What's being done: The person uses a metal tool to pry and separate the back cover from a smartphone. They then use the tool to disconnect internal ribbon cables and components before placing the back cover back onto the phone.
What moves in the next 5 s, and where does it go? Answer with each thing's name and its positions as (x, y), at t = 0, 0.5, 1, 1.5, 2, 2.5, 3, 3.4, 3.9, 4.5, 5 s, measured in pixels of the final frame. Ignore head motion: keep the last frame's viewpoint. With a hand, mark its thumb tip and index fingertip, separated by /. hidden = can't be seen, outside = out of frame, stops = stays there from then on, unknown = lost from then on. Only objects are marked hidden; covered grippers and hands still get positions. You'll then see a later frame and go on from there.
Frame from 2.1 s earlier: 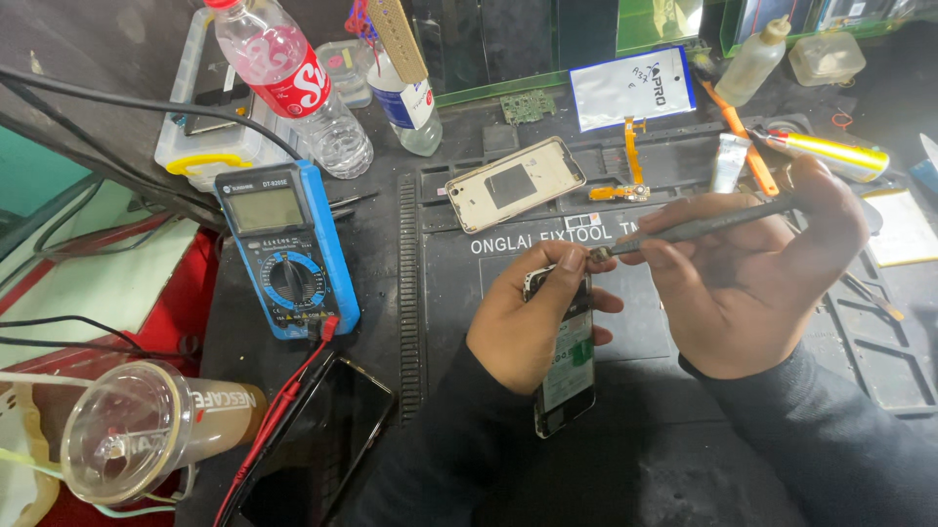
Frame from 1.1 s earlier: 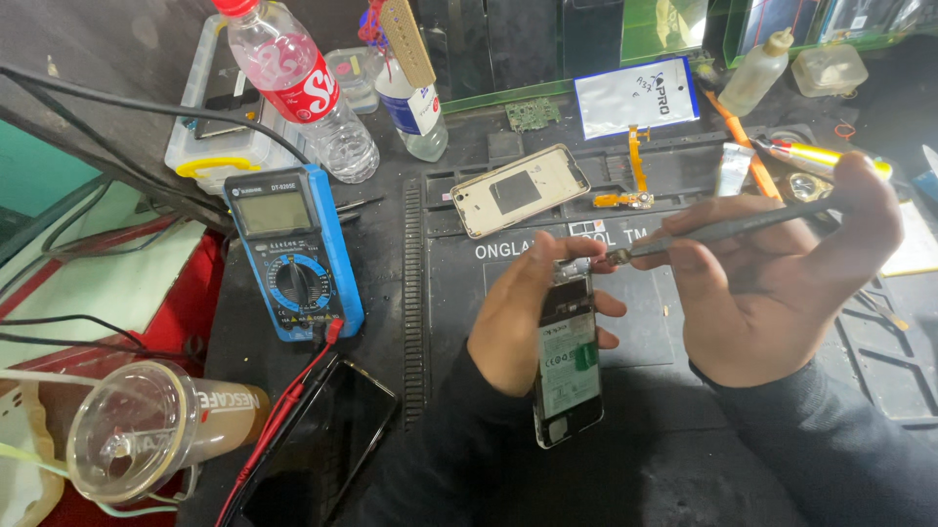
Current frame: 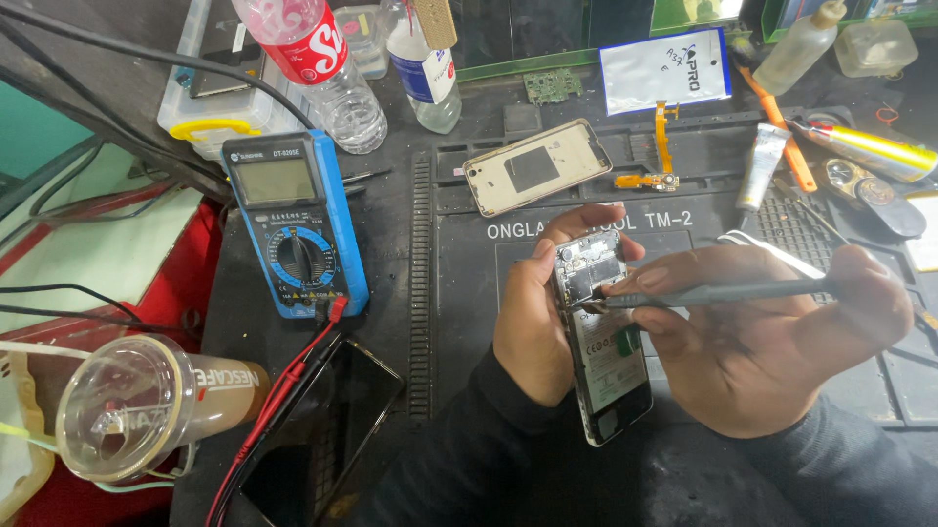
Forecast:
opened smartphone with exposed battery: (604, 337) (601, 333) (539, 295) (523, 287) (532, 283) (536, 285) (504, 273) (457, 239) (451, 262) (598, 352) (612, 353)
gray precision screwdriver: (715, 294) (701, 297) (645, 284) (633, 292) (645, 287) (652, 294) (707, 227) (655, 99) (609, 95) (738, 191) (742, 198)
left hand: (554, 253)/(615, 217) (552, 243)/(611, 218) (515, 241)/(554, 195) (510, 241)/(538, 195) (522, 241)/(554, 198) (519, 234)/(557, 203) (454, 206)/(506, 166) (365, 187)/(416, 146) (357, 185)/(406, 174) (616, 246)/(640, 255) (627, 246)/(641, 254)
right hand: (641, 310)/(829, 273) (627, 312)/(808, 284) (661, 299)/(681, 264) (659, 295)/(656, 307) (675, 269)/(663, 299) (631, 304)/(642, 277) (656, 224)/(682, 211) (647, 110)/(673, 64) (595, 129)/(651, 21) (717, 222)/(823, 99) (707, 235)/(830, 112)

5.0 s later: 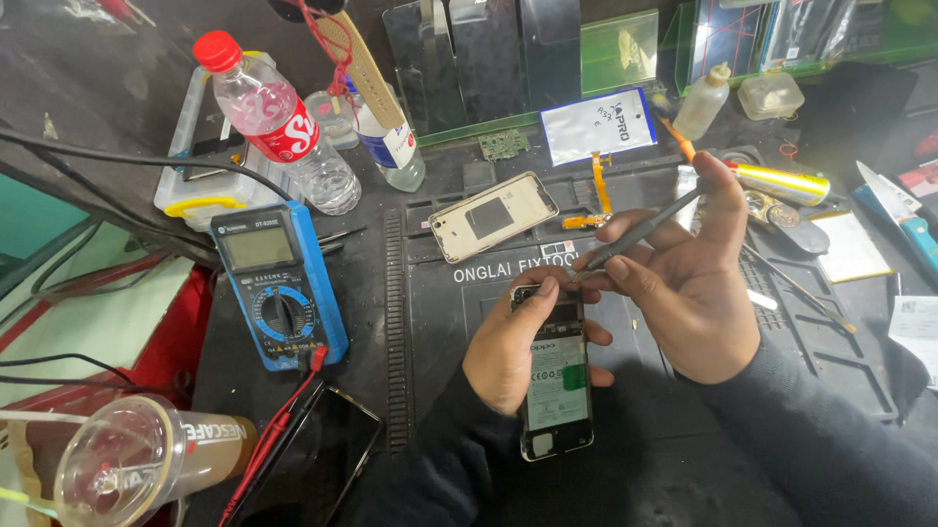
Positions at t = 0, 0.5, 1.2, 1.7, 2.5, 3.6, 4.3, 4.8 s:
opened smartphone with exposed battery: (555, 372) (553, 371) (551, 368) (551, 364) (531, 351) (510, 302) (522, 302) (521, 303)
gray precision screwdriver: (639, 233) (639, 238) (640, 256) (660, 261) (614, 278) stops
left hand: (556, 278)/(573, 284) (552, 276)/(572, 288) (550, 274)/(571, 284) (505, 264)/(570, 271) (475, 278)/(539, 251) (484, 286)/(515, 229) (500, 290)/(524, 233) (497, 287)/(521, 232)
right hand: (618, 265)/(691, 163) (618, 271)/(700, 170) (610, 273)/(693, 220) (623, 280)/(725, 228) (591, 298)/(668, 253) (612, 291)/(613, 273) (603, 302)/(619, 268) (598, 296)/(603, 276)

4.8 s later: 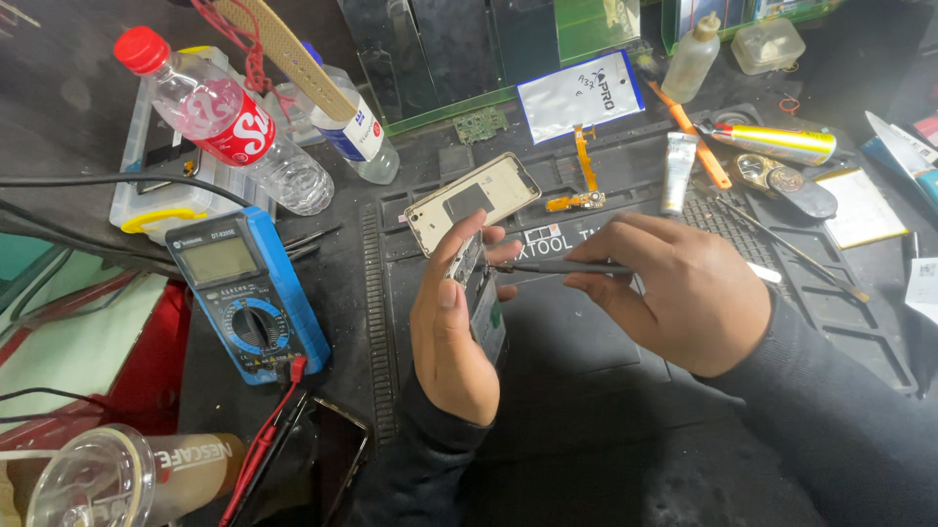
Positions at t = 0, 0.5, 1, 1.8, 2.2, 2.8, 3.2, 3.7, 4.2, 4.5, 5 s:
opened smartphone with exposed battery: (482, 297) (411, 296) (341, 289) (425, 297) (437, 302) (449, 307) (443, 308) (343, 294) (323, 289) (339, 287) (505, 361)
gray precision screwdriver: (583, 266) (615, 201) (562, 268) (593, 260) (588, 259) (599, 251) (605, 247) stops
gold phone back cover: (472, 202) (472, 202) (472, 202) (472, 202) (472, 202) (472, 202) (472, 202) (472, 202) (470, 203) (504, 195) (613, 163)
left hand: (448, 283)/(482, 217) (341, 265)/(371, 196) (243, 269)/(278, 208) (339, 260)/(381, 217) (353, 265)/(395, 223) (359, 266)/(401, 231) (400, 275)/(405, 205) (242, 265)/(276, 212) (208, 268)/(247, 211) (226, 274)/(275, 205) (413, 267)/(499, 226)
right hand: (574, 279)/(579, 257) (640, 220)/(600, 203) (590, 272)/(572, 262) (611, 253)/(593, 248) (603, 250)/(602, 241) (530, 379)/(523, 296) (517, 364)/(509, 370) (536, 234)/(535, 212) (504, 212)/(508, 214) (540, 207)/(548, 204) (679, 179)/(663, 196)

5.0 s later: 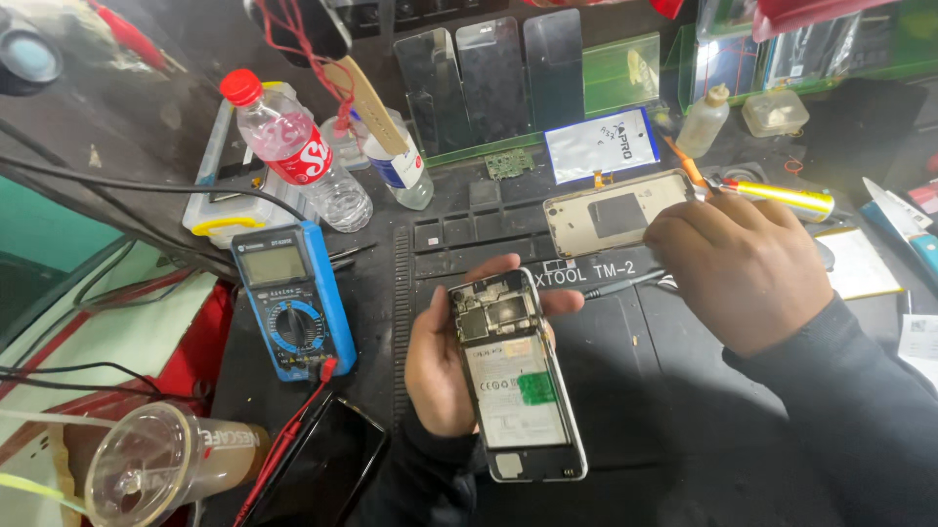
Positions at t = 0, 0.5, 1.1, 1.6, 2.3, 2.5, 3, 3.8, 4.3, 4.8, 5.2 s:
opened smartphone with exposed battery: (516, 376) (531, 343) (598, 336) (600, 355) (582, 356) stops
gold phone back cover: (620, 214) (616, 224) (633, 205) (611, 212) (575, 248) (569, 255) (538, 293) (591, 346) (586, 319) (572, 306) (587, 325)
tiny thin metal side button: hidden hidden hidden hidden hidden hidden hidden (579, 334) (598, 313) (615, 295) (593, 316)
left hand: (442, 290)/(518, 260) (445, 290)/(511, 244) (545, 314)/(548, 262) (557, 405)/(556, 305) (540, 410)/(544, 325) (526, 356)/(472, 245) (511, 293)/(494, 249) (539, 321)/(562, 278) (512, 294)/(548, 272) (534, 307)/(556, 291) (577, 324)/(581, 312)
right hand: (677, 231)/(663, 245) (676, 247)/(658, 258) (685, 228)/(668, 236) (660, 234)/(648, 238) (633, 274)/(609, 274) (627, 286)/(604, 287) (589, 330)/(569, 327) (592, 321)/(592, 329) (654, 266)/(648, 260) (624, 291)/(641, 298) (621, 310)/(627, 305)

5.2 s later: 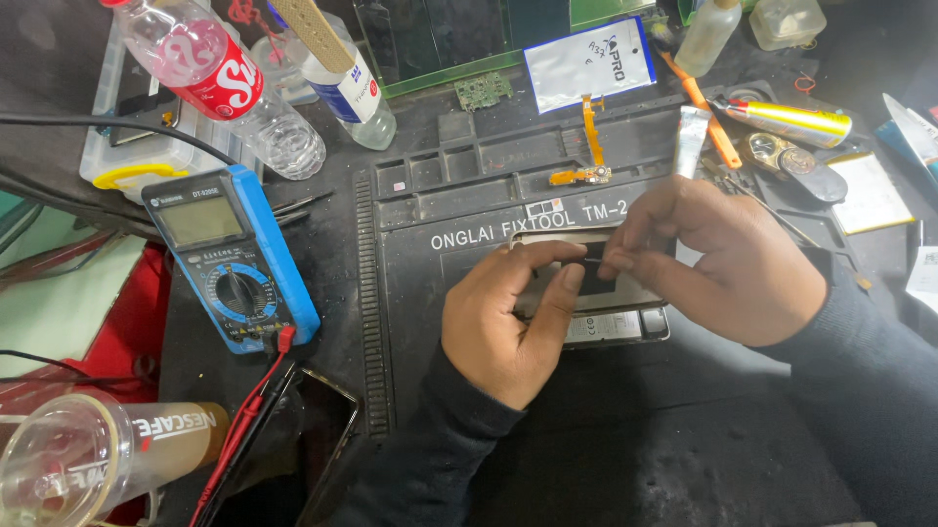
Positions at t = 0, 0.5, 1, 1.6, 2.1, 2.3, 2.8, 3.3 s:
gold phone back cover: (591, 274) (590, 275) (590, 278) (595, 286) (601, 290) (595, 282) (583, 250) (601, 276)
tiny thin metal side button: (591, 261) (580, 262) (582, 263) (601, 286) (601, 287) (598, 284) (583, 291) (587, 305)
left hand: (574, 271)/(577, 256) (560, 263)/(560, 264) (564, 269)/(567, 272) (576, 293)/(579, 283) (580, 293)/(586, 283) (551, 280)/(577, 260) (525, 289)/(561, 227) (594, 323)/(567, 219)
right hand: (622, 253)/(629, 246) (614, 249)/(597, 229) (601, 258)/(603, 256) (637, 288)/(621, 274) (644, 292)/(630, 283) (636, 279)/(620, 272) (604, 287)/(598, 277) (609, 297)/(600, 299)

